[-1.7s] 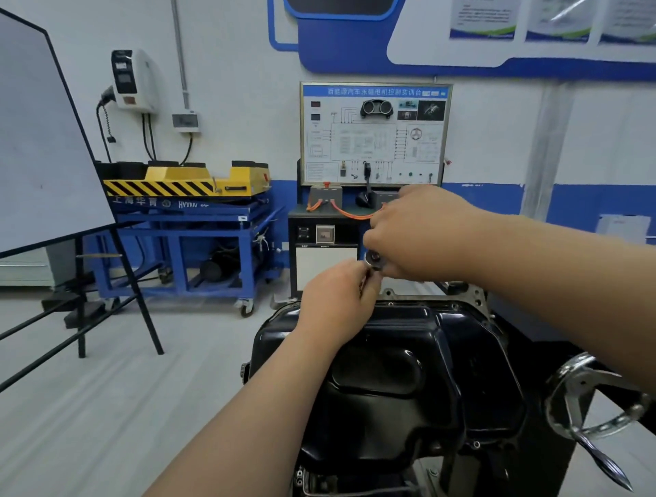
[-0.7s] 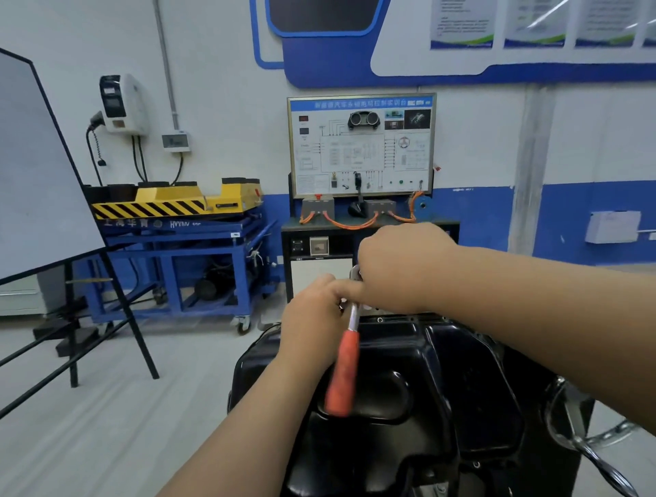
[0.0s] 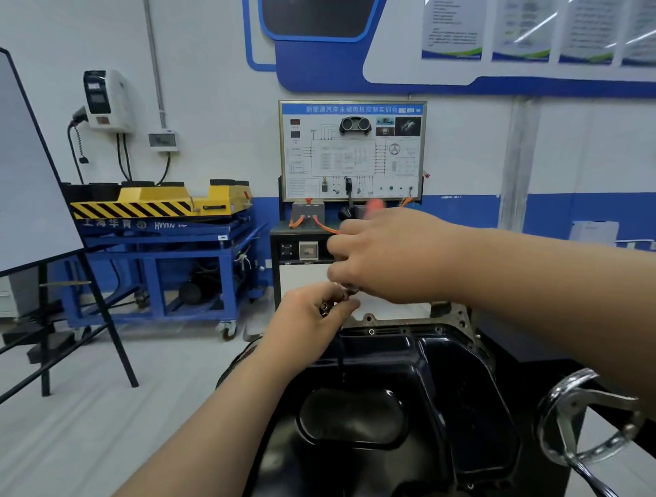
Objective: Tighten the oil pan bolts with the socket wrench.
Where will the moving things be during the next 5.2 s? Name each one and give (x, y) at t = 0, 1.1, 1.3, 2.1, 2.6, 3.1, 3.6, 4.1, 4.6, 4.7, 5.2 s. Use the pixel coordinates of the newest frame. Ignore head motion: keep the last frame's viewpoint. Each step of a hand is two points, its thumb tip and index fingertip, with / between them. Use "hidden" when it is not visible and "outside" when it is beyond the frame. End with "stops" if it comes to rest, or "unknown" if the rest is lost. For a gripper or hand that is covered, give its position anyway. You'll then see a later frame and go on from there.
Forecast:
red-handled socket wrench: (354, 264) (376, 361) (370, 266) (380, 280) (381, 303) (356, 244) (346, 248) (360, 235) (350, 252) (348, 256) (366, 301)
handful of small metal bolts: (326, 305) hidden hidden hidden (307, 321) (298, 304) (279, 299) (292, 304) (300, 310) (298, 301) hidden
left hand: (355, 299)/(349, 312) (345, 311)/(343, 308) (356, 310)/(347, 319) (352, 312)/(348, 315) (336, 334)/(318, 339) (299, 300)/(303, 311) (289, 289)/(285, 298) (309, 292)/(308, 301) (302, 287)/(304, 312) (297, 276)/(302, 309) (318, 316)/(312, 330)
right hand: (348, 279)/(337, 275) (335, 304)/(384, 300) (354, 283)/(351, 282) (352, 292)/(351, 288) (333, 327)/(333, 315) (328, 251)/(350, 243) (326, 253)/(347, 250) (342, 239)/(366, 239) (330, 252)/(347, 250) (330, 257)/(348, 255) (334, 293)/(349, 289)

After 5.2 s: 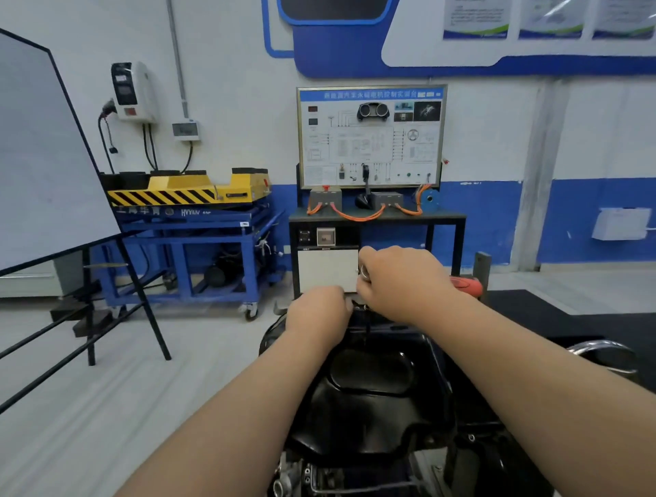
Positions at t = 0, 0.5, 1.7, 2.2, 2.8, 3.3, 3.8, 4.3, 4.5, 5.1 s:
red-handled socket wrench: (384, 279) (490, 247) (399, 229) (404, 234) stops
left hand: (341, 292)/(336, 304) (339, 285)/(333, 302) (316, 297)/(330, 300) (324, 292)/(331, 304) (327, 306)/(331, 312) (325, 304)/(332, 312) (318, 302)/(322, 313) (319, 306)/(326, 309) stops
right hand: (357, 272)/(370, 268) (483, 235)/(482, 251) (391, 223)/(393, 232) (396, 229)/(397, 238) (399, 232)/(400, 241) (399, 227)/(399, 236) (399, 227)/(399, 236) (403, 228)/(402, 237) (401, 231)/(401, 240) (398, 233)/(399, 242)

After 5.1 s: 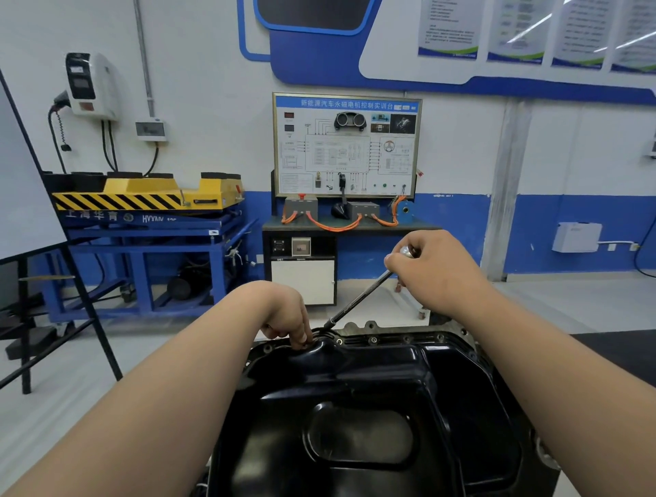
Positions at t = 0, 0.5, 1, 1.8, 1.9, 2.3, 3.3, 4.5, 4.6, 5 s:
red-handled socket wrench: (399, 262) (398, 262) (392, 266) (349, 285) (345, 288) (342, 294) (294, 321) (333, 370) (313, 295) (303, 304)
left hand: (296, 338)/(304, 344) (298, 337)/(306, 337) (308, 339)/(310, 341) (296, 338)/(307, 338) (296, 337)/(307, 338) (297, 335)/(306, 338) (278, 339)/(281, 349) (288, 333)/(291, 338) (303, 321)/(296, 340) (304, 315)/(295, 340)
right hand: (390, 257)/(391, 268) (390, 255)/(391, 267) (381, 259)/(381, 270) (328, 283)/(336, 285) (324, 288)/(332, 290) (318, 292)/(328, 291) (277, 311)/(304, 329) (275, 325)/(316, 333) (297, 308)/(299, 305) (303, 295)/(316, 305)

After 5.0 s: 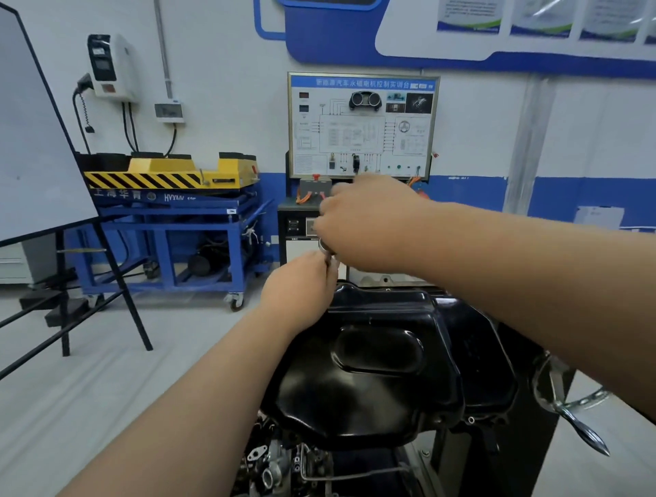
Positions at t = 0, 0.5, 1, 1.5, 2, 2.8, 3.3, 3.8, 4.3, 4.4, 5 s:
red-handled socket wrench: (330, 244) (334, 230) (332, 298) (321, 306) (350, 287) (314, 216) (317, 214) (318, 217) (330, 236) (344, 296) (314, 246)
left hand: (329, 258)/(322, 279) (324, 259)/(318, 282) (315, 272)/(319, 281) (312, 278)/(314, 276) (313, 272)/(316, 285) (327, 260)/(318, 276) (327, 264)/(320, 281) (327, 262)/(320, 282) (322, 261)/(317, 282) (315, 268)/(320, 277) (319, 262)/(317, 283)
right hand: (333, 231)/(343, 240) (323, 234)/(331, 235) (305, 249)/(345, 249) (304, 245)/(347, 248) (305, 241)/(339, 243) (324, 230)/(311, 235) (326, 225)/(314, 230) (325, 224)/(312, 227) (322, 228)/(335, 235) (312, 242)/(347, 240) (315, 234)/(326, 235)

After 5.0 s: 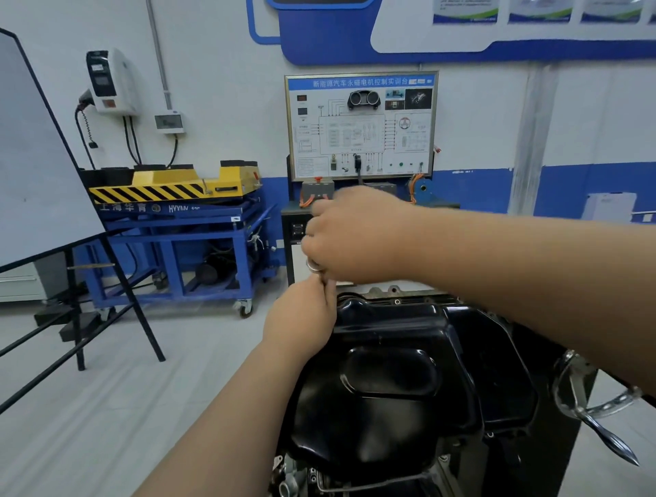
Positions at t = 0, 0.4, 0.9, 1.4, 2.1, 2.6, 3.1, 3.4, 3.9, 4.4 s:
red-handled socket wrench: (318, 264) (318, 268) (332, 240) (310, 237) (353, 315) (326, 287) (327, 278) (339, 323) (355, 314) (328, 272)
left hand: (324, 279)/(323, 301) (324, 283)/(321, 305) (330, 276)/(325, 302) (332, 276)/(328, 301) (316, 296)/(319, 309) (327, 287)/(328, 303) (335, 279)/(333, 297) (315, 298)/(323, 304) (319, 298)/(327, 311) (335, 278)/(338, 291)
right hand: (318, 254)/(329, 254) (320, 260)/(339, 260) (323, 252)/(324, 257) (325, 249)/(322, 257) (315, 267)/(342, 271) (318, 260)/(313, 258) (329, 257)/(312, 253) (307, 267)/(321, 258) (309, 272)/(331, 264) (326, 254)/(339, 253)

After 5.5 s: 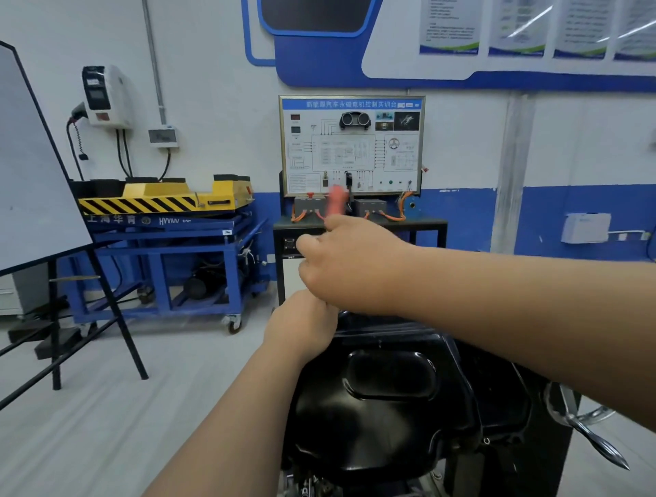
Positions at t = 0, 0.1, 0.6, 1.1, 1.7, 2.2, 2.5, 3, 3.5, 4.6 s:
red-handled socket wrench: (332, 241) (352, 258) (333, 242) (349, 263) (349, 329) (322, 277) (318, 321) (362, 300) (322, 275) (325, 283)
left hand: (321, 300)/(320, 318) (322, 299)/(320, 316) (337, 286)/(336, 299) (328, 293)/(326, 312) (316, 308)/(320, 319) (330, 293)/(330, 312) (327, 303)/(333, 316) (322, 301)/(323, 317) (327, 291)/(326, 309) (331, 290)/(325, 306)
right hand: (329, 276)/(325, 273) (315, 281)/(326, 261) (335, 255)/(328, 255) (329, 266)/(351, 267) (318, 282)/(350, 283) (324, 267)/(343, 270) (307, 274)/(349, 267) (317, 275)/(344, 276) (327, 262)/(333, 266) (328, 260)/(347, 264)

